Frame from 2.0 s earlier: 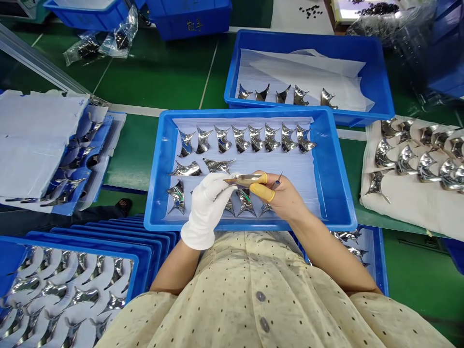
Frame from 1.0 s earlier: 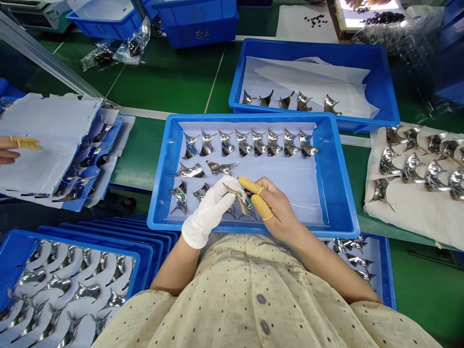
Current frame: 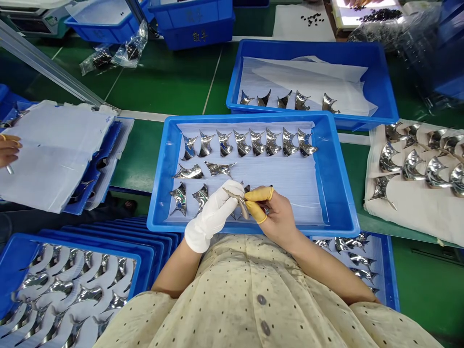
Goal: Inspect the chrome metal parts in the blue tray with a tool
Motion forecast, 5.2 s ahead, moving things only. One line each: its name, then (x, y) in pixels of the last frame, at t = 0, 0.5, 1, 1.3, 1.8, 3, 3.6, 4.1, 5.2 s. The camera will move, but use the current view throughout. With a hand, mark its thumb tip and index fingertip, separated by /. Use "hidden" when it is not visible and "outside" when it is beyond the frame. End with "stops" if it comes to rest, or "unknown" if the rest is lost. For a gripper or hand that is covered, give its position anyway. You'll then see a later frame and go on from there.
thin metal hand tool: (255, 193) (255, 194) (256, 194) (256, 193) (257, 194) hidden (284, 184) hidden (275, 194)
pointed chrome metal part: (240, 201) (241, 201) (244, 203) (245, 202) (249, 207) (266, 171) stops
pointed chrome metal part: hidden hidden hidden hidden hidden (274, 205) (248, 185) (232, 195) (238, 202)
left hand: (237, 199)/(242, 201) (237, 199)/(244, 199) (239, 201)/(246, 199) (239, 199)/(246, 197) (239, 203)/(246, 204) (236, 204)/(245, 198) (253, 196)/(251, 195) (257, 199)/(245, 166) (233, 189)/(226, 190)
right hand: (247, 203)/(245, 202) (249, 203)/(247, 202) (247, 201)/(247, 200) (250, 198)/(250, 196) (244, 204)/(248, 202) (277, 188)/(274, 187) (258, 179)/(253, 172) (245, 202)/(246, 201) (247, 198)/(252, 204)

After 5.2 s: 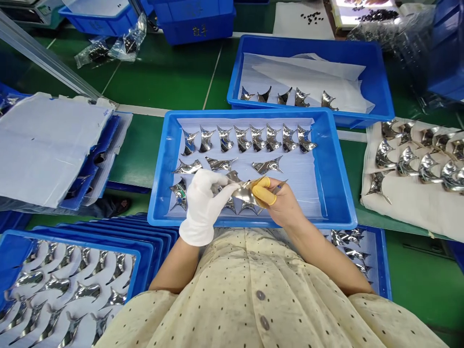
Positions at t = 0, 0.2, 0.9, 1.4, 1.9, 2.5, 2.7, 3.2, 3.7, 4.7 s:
thin metal hand tool: (278, 186) (276, 186) (282, 193) (311, 201) (298, 191) (281, 177) (275, 172) (264, 188) (269, 192) (277, 190)
pointed chrome metal part: (244, 190) (250, 192) (265, 199) (300, 192) (311, 183) (306, 182) stops
pointed chrome metal part: (249, 207) (249, 207) (249, 207) (249, 207) (249, 207) (256, 191) (257, 193) (236, 177) (224, 178) (243, 189)
left hand: (236, 182)/(228, 183) (241, 188)/(250, 174) (238, 188)/(255, 177) (239, 182)/(253, 164) (220, 177)/(227, 164) (221, 179)/(223, 170) (247, 197)/(246, 192) (237, 186)/(230, 196) (232, 179)/(224, 179) (234, 189)/(245, 182)
right hand: (251, 188)/(255, 196) (252, 186)/(252, 197) (256, 200)/(248, 201) (295, 198)/(291, 200) (312, 196)/(311, 197) (248, 179)/(245, 179) (250, 174)/(246, 173) (240, 191)/(244, 191) (242, 198)/(239, 195) (251, 192)/(245, 201)

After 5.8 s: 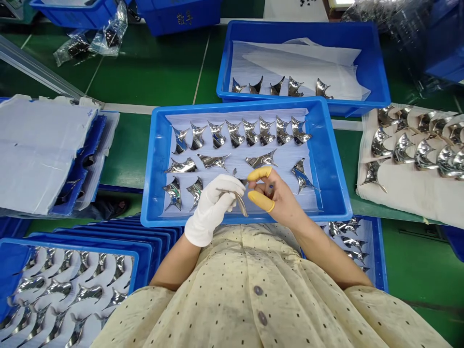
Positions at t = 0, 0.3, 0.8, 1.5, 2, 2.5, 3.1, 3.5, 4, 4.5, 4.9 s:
thin metal hand tool: (257, 182) (244, 180) (248, 189) (246, 188) (249, 187) (260, 190) (254, 188) (251, 188) (248, 187) (257, 200) (251, 207)
pointed chrome metal part: (237, 198) (222, 193) (219, 197) (210, 203) (216, 202) (223, 205) (289, 185) (283, 181) (278, 179) stops
pointed chrome metal part: (223, 193) (223, 193) (223, 193) (223, 193) (223, 193) (223, 193) (223, 193) (223, 193) (220, 187) (225, 180) (221, 177)
left hand: (232, 194)/(241, 193) (225, 186)/(236, 190) (226, 186)/(236, 192) (228, 189)/(237, 192) (231, 187)/(239, 188) (234, 187)/(235, 196) (216, 179)/(224, 177) (202, 175)/(210, 178) (171, 178)/(177, 193) (191, 169)/(212, 170) (197, 169)/(210, 165)
right hand: (247, 191)/(249, 183) (255, 190)/(243, 188) (243, 195)/(241, 194) (241, 194)/(240, 194) (243, 190)/(242, 185) (243, 194)/(249, 197) (292, 198)/(294, 200) (279, 194)/(276, 193) (227, 200)/(222, 200) (245, 184)/(250, 183) (240, 186)/(243, 189)

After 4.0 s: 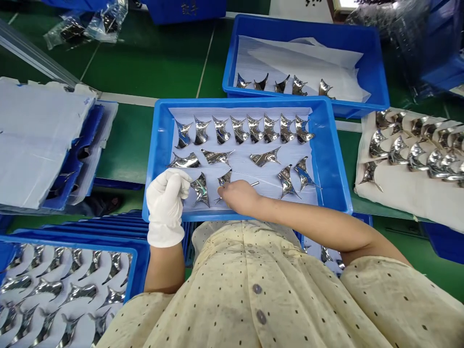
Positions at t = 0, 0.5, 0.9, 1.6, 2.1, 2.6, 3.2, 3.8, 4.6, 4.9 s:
thin metal hand tool: (253, 184) (266, 195) (260, 203) (279, 182) (275, 188) (275, 186) (281, 183) (284, 193) (238, 187) (229, 186)
pointed chrome metal part: (225, 183) (235, 173) (234, 170) (243, 186) (250, 177) (252, 179) (258, 193) (260, 186) (267, 180) (267, 180)
left hand: (181, 171)/(186, 187) (203, 162)/(223, 164) (212, 161)/(223, 159) (228, 172)/(234, 154) (244, 183)/(243, 186) (244, 185)/(245, 182) (243, 192)/(253, 189) (223, 177)/(229, 167) (161, 173)/(170, 187) (148, 180)/(158, 192)
right hand: (232, 196)/(226, 197) (257, 178)/(258, 179) (251, 181)/(251, 184) (253, 190)/(252, 187) (262, 177)/(259, 189) (259, 181)/(257, 185) (257, 193)/(270, 203) (265, 198)/(268, 200) (210, 200)/(209, 195) (206, 201)/(199, 195)

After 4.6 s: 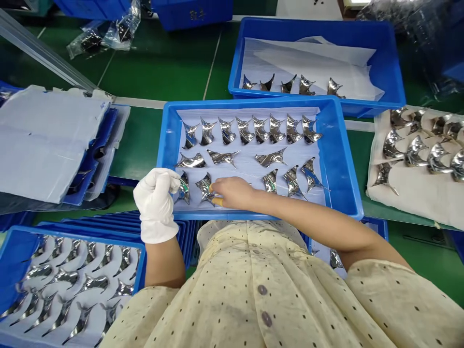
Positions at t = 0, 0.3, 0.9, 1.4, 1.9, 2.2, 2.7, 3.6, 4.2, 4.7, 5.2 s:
thin metal hand tool: (244, 188) (234, 186) (267, 191) (279, 180) (282, 189) (274, 200) (282, 182) (279, 186) hidden hidden hidden
pointed chrome metal part: (206, 189) (203, 186) (233, 163) (239, 171) (241, 178) (255, 186) (247, 180) (266, 191) (435, 185) (422, 184) (404, 182)
left hand: (169, 172)/(176, 186) (156, 179)/(166, 191) (189, 157)/(229, 159) (224, 170)/(230, 160) (227, 175)/(233, 155) (245, 191)/(250, 181) (241, 187)/(244, 183) (245, 191)/(251, 188) (252, 189)/(250, 178) (224, 179)/(225, 176) (102, 196)/(130, 199)
right hand: (215, 200)/(214, 195) (211, 200)/(204, 195) (256, 178)/(260, 182) (257, 184)/(259, 184) (255, 195)/(253, 191) (261, 172)/(263, 191) (255, 187)/(256, 187) (253, 202)/(257, 199) (436, 199)/(429, 196) (400, 177)/(394, 180) (185, 203)/(188, 196)

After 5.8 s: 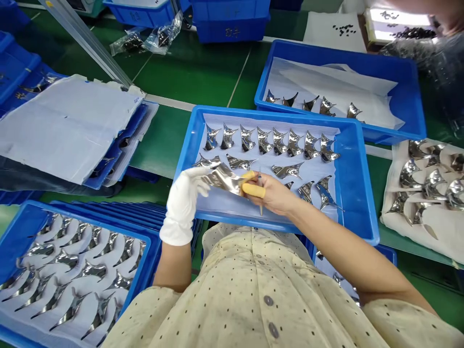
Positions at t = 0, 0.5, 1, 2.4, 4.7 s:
thin metal hand tool: (261, 200) (274, 215) (295, 200) (269, 189) (298, 194)
pointed chrome metal part: (225, 179) (249, 174) (255, 185) (256, 197) (268, 193)
left hand: (184, 170)/(203, 171) (235, 170)/(241, 172) (242, 176)/(247, 161) (252, 191)/(256, 193) unknown
right hand: (237, 188)/(239, 190) (268, 193)/(268, 198) (268, 205)/(268, 205) (283, 198)/(271, 207) (271, 202)/(270, 195)

